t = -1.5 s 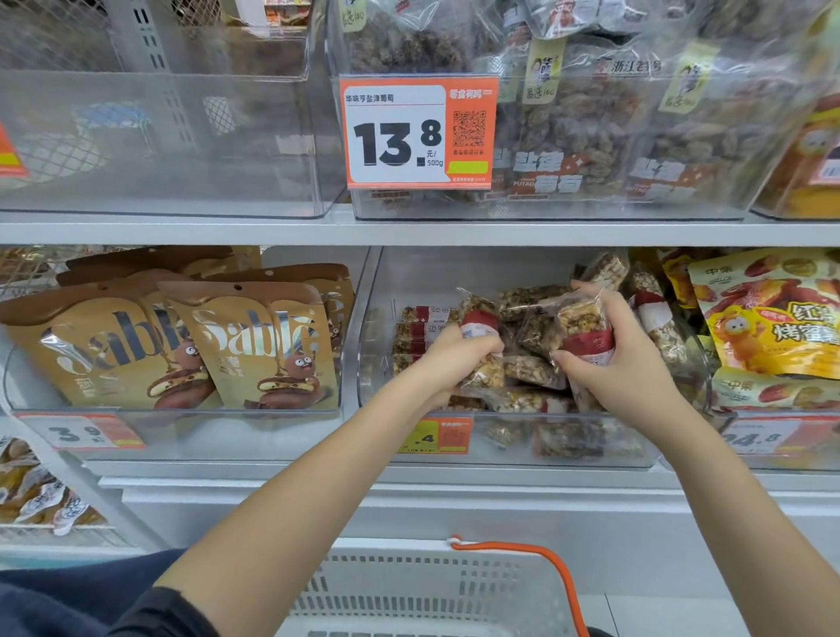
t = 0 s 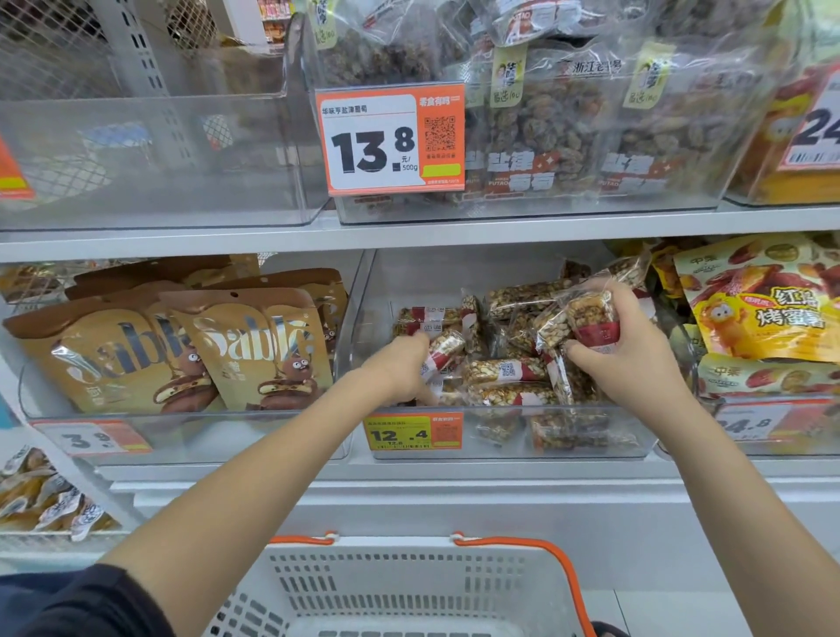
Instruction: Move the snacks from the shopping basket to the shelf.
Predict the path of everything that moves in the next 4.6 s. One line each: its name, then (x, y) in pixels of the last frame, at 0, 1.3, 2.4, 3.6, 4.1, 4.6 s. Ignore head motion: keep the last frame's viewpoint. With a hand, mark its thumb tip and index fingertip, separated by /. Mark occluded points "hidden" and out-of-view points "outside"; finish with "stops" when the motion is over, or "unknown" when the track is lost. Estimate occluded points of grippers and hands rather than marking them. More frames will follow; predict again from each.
nut bar with red and white label: (441, 353) (424, 371) stops
nut bar with red and white label: (428, 319) (434, 313) (438, 301) (445, 312) (441, 323) (440, 316)
left hand: (437, 393)/(427, 348) (443, 309)/(422, 278) (427, 307)/(429, 276) (438, 322)/(431, 294) (429, 332)/(424, 314) (424, 325)/(410, 322)
right hand: (573, 340)/(579, 292) (564, 345)/(572, 290) (560, 348)/(568, 291) (544, 336)/(564, 287) (547, 338)/(564, 292) (555, 342)/(558, 292)

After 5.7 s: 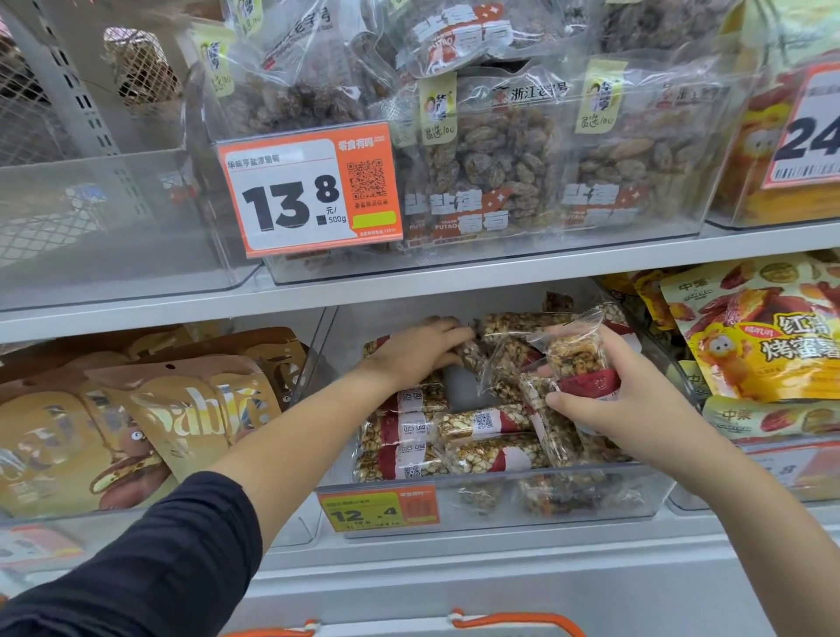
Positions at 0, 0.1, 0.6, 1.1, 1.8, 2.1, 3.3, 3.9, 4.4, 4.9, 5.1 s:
nut bar with red and white label: (585, 374) (590, 374) (613, 379) (638, 394) (617, 396) (615, 397) (621, 401) (632, 407) (601, 391) (363, 492) (341, 387)
nut bar with red and white label: hidden hidden (414, 375) (402, 404) (413, 386) (416, 388) (399, 422) (413, 394) hidden hidden hidden
nut bar with red and white label: (470, 355) (469, 350) (417, 309) (406, 345) stops
left hand: (460, 354)/(476, 335) (461, 350)/(472, 331) (442, 309)/(430, 298) (374, 390)/(411, 405) (401, 417)/(403, 366) (394, 396)/(411, 361) (377, 433)/(415, 416) (419, 415)/(409, 364) (456, 378)/(453, 329) (406, 477)/(407, 398) (344, 477)/(351, 468)
right hand: (545, 391)/(544, 337) (544, 392)/(542, 337) (553, 393)/(551, 336) (554, 395)/(559, 338) (547, 394)/(549, 345) (547, 388)/(556, 339) (547, 389)/(561, 336) (558, 389)/(577, 346) (543, 358)/(548, 338) (413, 481)/(432, 435) (399, 388)/(412, 346)

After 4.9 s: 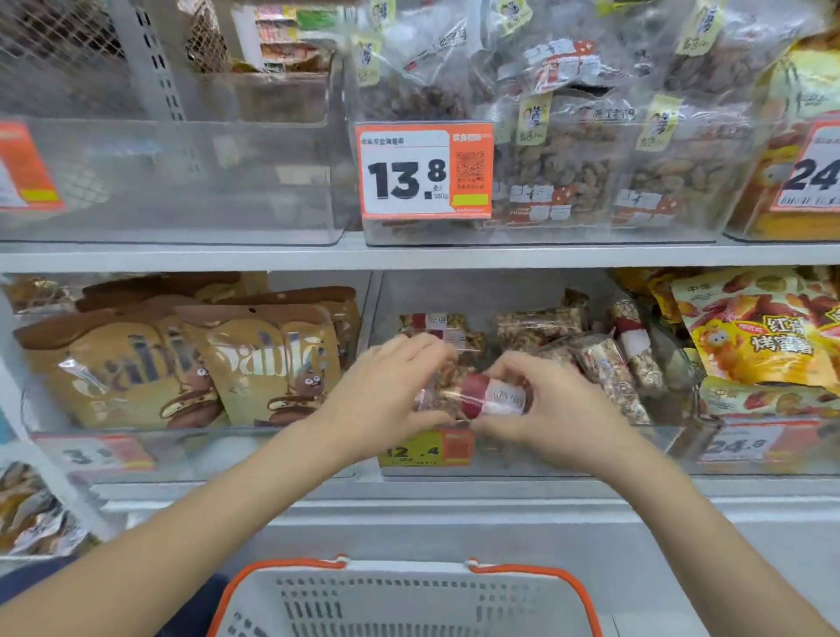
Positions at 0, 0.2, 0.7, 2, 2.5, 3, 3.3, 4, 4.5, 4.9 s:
nut bar with red and white label: (479, 395) (469, 331) (471, 382) (446, 400) (440, 384) stops
left hand: (461, 417)/(464, 354) (404, 415)/(404, 412) (389, 439)/(388, 430) (429, 367)/(441, 358) (419, 367)/(439, 356) (434, 383)/(435, 352) (430, 387)/(426, 390) (428, 387)/(430, 391) (429, 384)/(435, 361) (402, 411)/(396, 406)
right hand: (469, 419)/(486, 384) (455, 346)/(464, 314) (455, 393)/(459, 362) (470, 410)/(446, 418) (471, 409)/(468, 371) (514, 362)/(477, 346) (442, 332)/(433, 316) (424, 319)/(430, 297) (403, 342)/(412, 313) (405, 376)/(398, 338)

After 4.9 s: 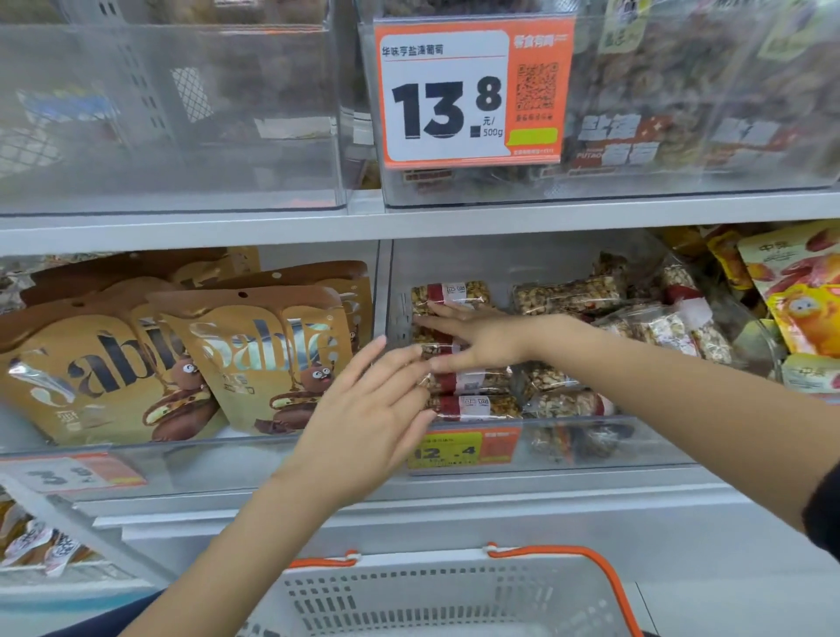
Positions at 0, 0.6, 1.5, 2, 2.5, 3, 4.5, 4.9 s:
nut bar with red and white label: hidden (556, 378) (520, 340) (457, 403) (475, 360) (458, 392) (449, 396) (450, 396)
left hand: (431, 408)/(420, 399) (394, 463)/(408, 420) (419, 466)/(425, 400) (413, 424)/(409, 372) (480, 497)/(487, 439) (413, 474)/(421, 471) (415, 480)/(422, 482) (416, 481)/(422, 483)
right hand: (426, 362)/(412, 317) (549, 361)/(537, 362) (518, 299)/(544, 264) (477, 424)/(501, 375) (449, 369)/(459, 379) (451, 419)/(440, 372) (467, 422)/(442, 398) (463, 419)/(423, 385)

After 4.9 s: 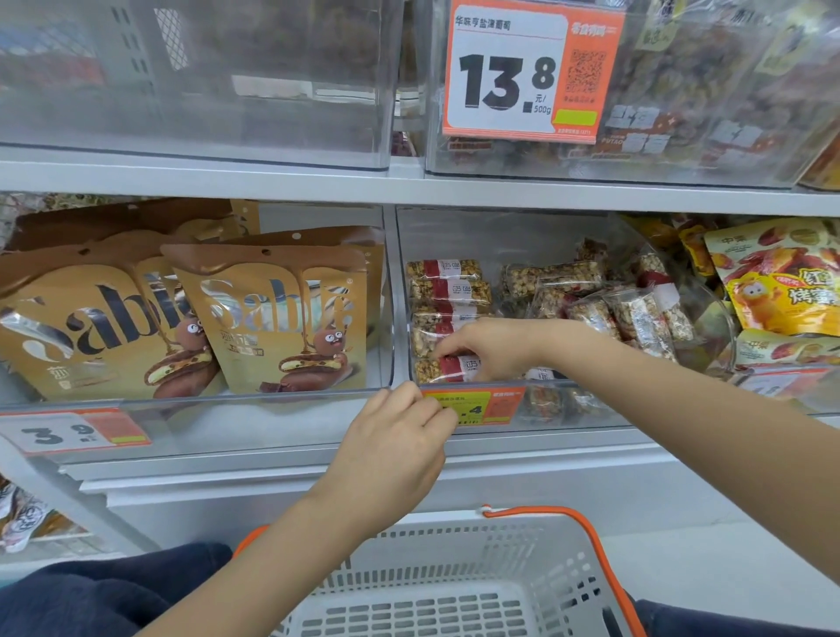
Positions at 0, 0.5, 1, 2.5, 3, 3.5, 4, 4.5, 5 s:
nut bar with red and white label: hidden hidden hidden (580, 313) (563, 300) (472, 305) hidden hidden hidden
nut bar with red and white label: hidden hidden hidden (672, 305) (703, 289) (758, 266) (554, 314) (551, 304) (551, 304)
left hand: (431, 437)/(434, 440) (431, 436)/(434, 438) (428, 438)/(434, 437) (571, 349)/(566, 264) (556, 312)/(559, 256) (498, 309)/(452, 281) (512, 277)/(502, 245) (560, 309)/(540, 284) (458, 272)/(426, 236)
right hand: (464, 385)/(425, 354) (475, 360)/(457, 345) (479, 380)/(450, 315) (607, 334)/(632, 285) (621, 337)/(650, 266) (630, 292)/(684, 227) (493, 269)/(477, 254) (554, 378)/(550, 295) (538, 370)/(535, 309)

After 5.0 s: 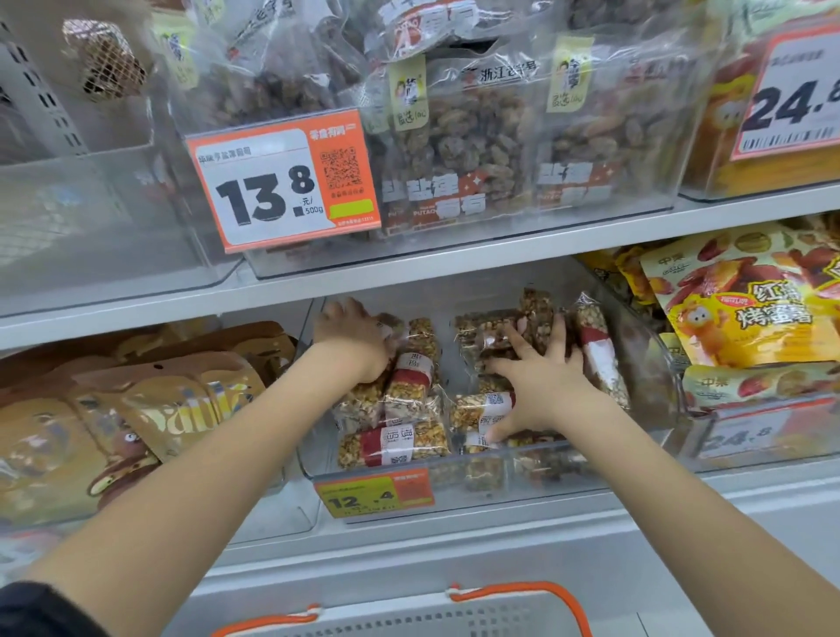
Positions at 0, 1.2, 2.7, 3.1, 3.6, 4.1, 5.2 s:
nut bar with red and white label: (486, 410) (450, 344) (411, 387) (411, 381) (429, 387) stops
nut bar with red and white label: hidden hidden (488, 330) (491, 330) (503, 332) (503, 332) (499, 352)
left hand: (389, 338)/(359, 306) (483, 326)/(483, 327) (449, 368)/(459, 327) (442, 350)/(440, 313) (476, 368)/(482, 322) (453, 346)/(454, 329) (403, 400)/(383, 337)
right hand: (482, 432)/(483, 361) (436, 353)/(494, 265) (506, 392)/(487, 307) (520, 390)/(501, 334) (572, 434)/(553, 388) (598, 407)/(531, 368) (548, 368)/(524, 324)

